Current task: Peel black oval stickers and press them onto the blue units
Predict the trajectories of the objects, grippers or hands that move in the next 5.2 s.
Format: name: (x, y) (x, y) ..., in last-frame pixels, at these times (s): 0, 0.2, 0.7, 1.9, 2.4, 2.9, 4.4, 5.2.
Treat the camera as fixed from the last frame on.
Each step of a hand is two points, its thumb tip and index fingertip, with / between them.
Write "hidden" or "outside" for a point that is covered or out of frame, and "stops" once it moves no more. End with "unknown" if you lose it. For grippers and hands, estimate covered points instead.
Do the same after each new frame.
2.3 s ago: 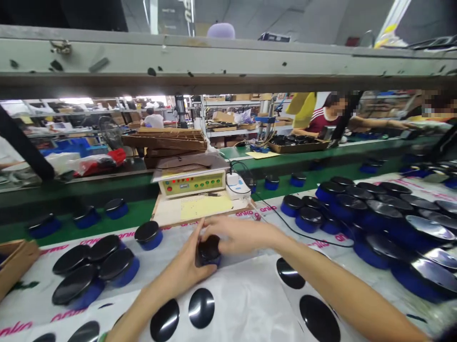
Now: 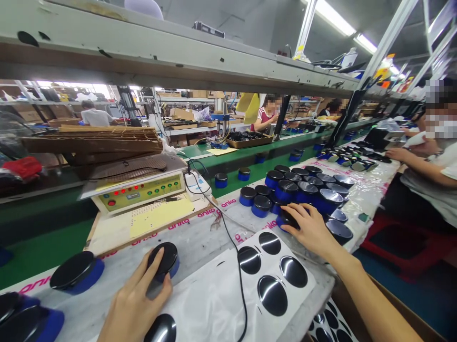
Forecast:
blue unit with black top: (164, 261) (165, 261) (165, 260) outside outside outside outside outside
blue unit with black top: (221, 180) (221, 180) (230, 176) hidden hidden hidden hidden hidden
black oval sticker: (161, 330) (161, 330) (161, 330) outside hidden hidden outside outside
black cable with plug: (240, 276) (240, 276) (240, 276) (240, 276) (234, 283) (227, 291) stops
left hand: (165, 273)/(164, 247) (164, 275)/(164, 247) (168, 272)/(162, 249) outside outside outside outside (43, 225)/(36, 217)
right hand: (284, 221)/(282, 209) (256, 196)/(254, 185) (229, 183)/(231, 173) outside unknown

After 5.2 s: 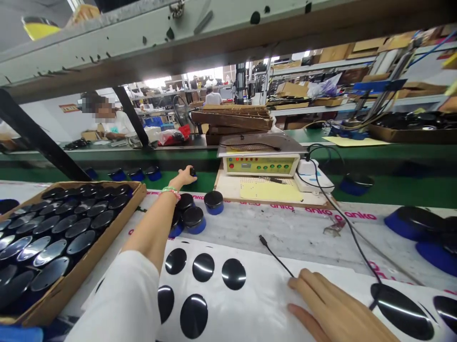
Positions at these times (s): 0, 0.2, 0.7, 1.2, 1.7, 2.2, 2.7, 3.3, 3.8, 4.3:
blue unit with black top: (192, 173) (178, 181) stops
blue unit with black top: (214, 201) (214, 201) (201, 267) (235, 301) (243, 308) (243, 306) (241, 304) (243, 303) (203, 176) (186, 184)
black oval sticker: (192, 171) (178, 178) stops
black oval sticker: (233, 274) (233, 274) (233, 277) (297, 299) (277, 314) (255, 307) (250, 304) (246, 303) (203, 173) (187, 179)
left hand: (207, 166)/(203, 160) (219, 183)/(217, 176) (196, 261)/(187, 242) (247, 319)/(217, 254) outside/(237, 265) outside/(238, 265) (268, 341)/(238, 266) (266, 334)/(248, 270) (211, 182)/(210, 171) (195, 231)/(202, 209)
right hand: (295, 297)/(290, 292) (263, 301)/(249, 294) (240, 281)/(222, 278) (286, 289)/(304, 296) (278, 290)/(287, 309) (263, 288)/(270, 308) (261, 288)/(268, 305) (260, 287)/(274, 308) (288, 278)/(297, 291) (244, 302)/(242, 305)

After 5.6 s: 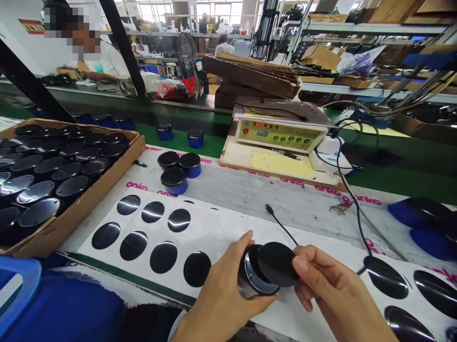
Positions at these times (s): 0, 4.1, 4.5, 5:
blue unit with black top: (258, 271) (185, 131) stops
blue unit with black top: (174, 181) (174, 181) (176, 178) (152, 216)
black oval sticker: (278, 264) (184, 126) stops
left hand: (266, 297)/(251, 233) (226, 160)/(232, 137) (187, 182)/(178, 167) (146, 215)/(145, 205)
right hand: (294, 256)/(295, 278) outside (232, 273)/(216, 256) (208, 279)/(192, 272)

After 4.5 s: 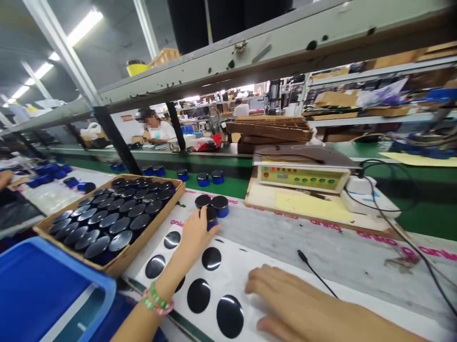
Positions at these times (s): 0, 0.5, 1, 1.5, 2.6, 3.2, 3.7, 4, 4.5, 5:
blue unit with black top: (208, 219) (190, 252) (248, 287) (247, 287) (247, 284) (233, 179) (216, 186) stops
blue unit with black top: (220, 205) (220, 205) (220, 205) (220, 205) (220, 205) (220, 205) (194, 228) (185, 249) (190, 249) (239, 288)
black oval sticker: (230, 315) (224, 320) (250, 268) (243, 279) (248, 281) (233, 177) (216, 183) stops
black oval sticker: (199, 295) (199, 295) (199, 295) (199, 295) (199, 295) (199, 295) (199, 295) (191, 301) (192, 302) (240, 268)
left hand: (218, 222)/(211, 209) (188, 249)/(185, 241) (256, 313)/(234, 257) (259, 313)/(232, 255) (256, 310)/(244, 260) (245, 177)/(241, 172) (188, 217)/(188, 209) (178, 243)/(173, 233) (187, 242)/(179, 231) (249, 306)/(226, 248)
right hand: (263, 321)/(246, 299) (240, 330)/(224, 317) (256, 258)/(266, 261) (248, 258)/(261, 277) (251, 262)/(258, 258) (293, 275)/(287, 275) (204, 318)/(198, 296) (206, 321)/(191, 303) (196, 307)/(188, 288) (248, 264)/(262, 271)

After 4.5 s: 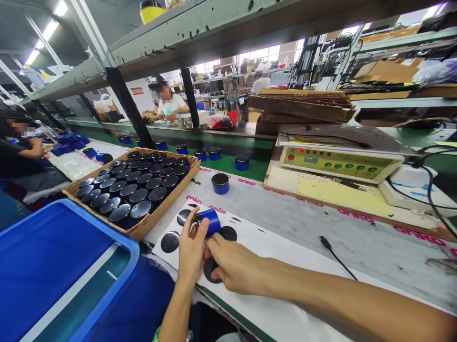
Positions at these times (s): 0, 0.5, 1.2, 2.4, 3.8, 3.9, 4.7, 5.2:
blue unit with black top: (207, 223) (258, 264) (261, 268) (262, 264) (246, 166) stops
blue unit with black top: (221, 183) (221, 183) (221, 183) (221, 183) (200, 226) (230, 248) (288, 300) (286, 302)
black oval sticker: (211, 270) (273, 248) (258, 261) (262, 261) (246, 162) stops
black oval sticker: (228, 235) (228, 235) (228, 235) (228, 235) (236, 243) (272, 252) (290, 296) (288, 298)
left hand: (207, 217)/(197, 206) (270, 282)/(248, 227) (273, 289)/(250, 232) (270, 285)/(274, 249) (207, 226)/(190, 210) (239, 250)/(221, 218) (296, 317)/(281, 257) (296, 314)/(277, 252)
right hand: (215, 275)/(207, 258) (280, 245)/(293, 254) (268, 248)/(280, 265) (282, 243)/(313, 259) (240, 247)/(243, 252) (275, 253)/(281, 256) (299, 268)/(309, 292) (295, 265)/(305, 289)

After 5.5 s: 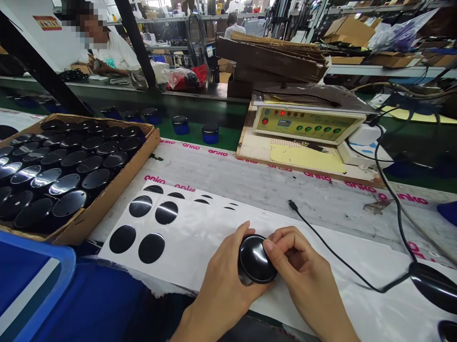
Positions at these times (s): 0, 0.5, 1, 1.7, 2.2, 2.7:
blue unit with black top: (256, 259) (254, 258) (246, 248) (192, 134) stops
blue unit with black top: hidden hidden hidden outside (448, 156) outside
black oval sticker: (258, 257) (256, 256) (247, 247) (192, 129) stops
black cable with plug: (381, 290) (381, 290) (381, 290) (381, 292) (392, 249) (392, 249)
left hand: (268, 275)/(249, 223) (265, 274)/(247, 222) (266, 277)/(282, 248) (285, 109)/(288, 85) (440, 165)/(441, 150) outside
right hand: (268, 240)/(276, 258) (267, 241)/(281, 245) (315, 252)/(309, 249) (330, 219)/(321, 211) unknown

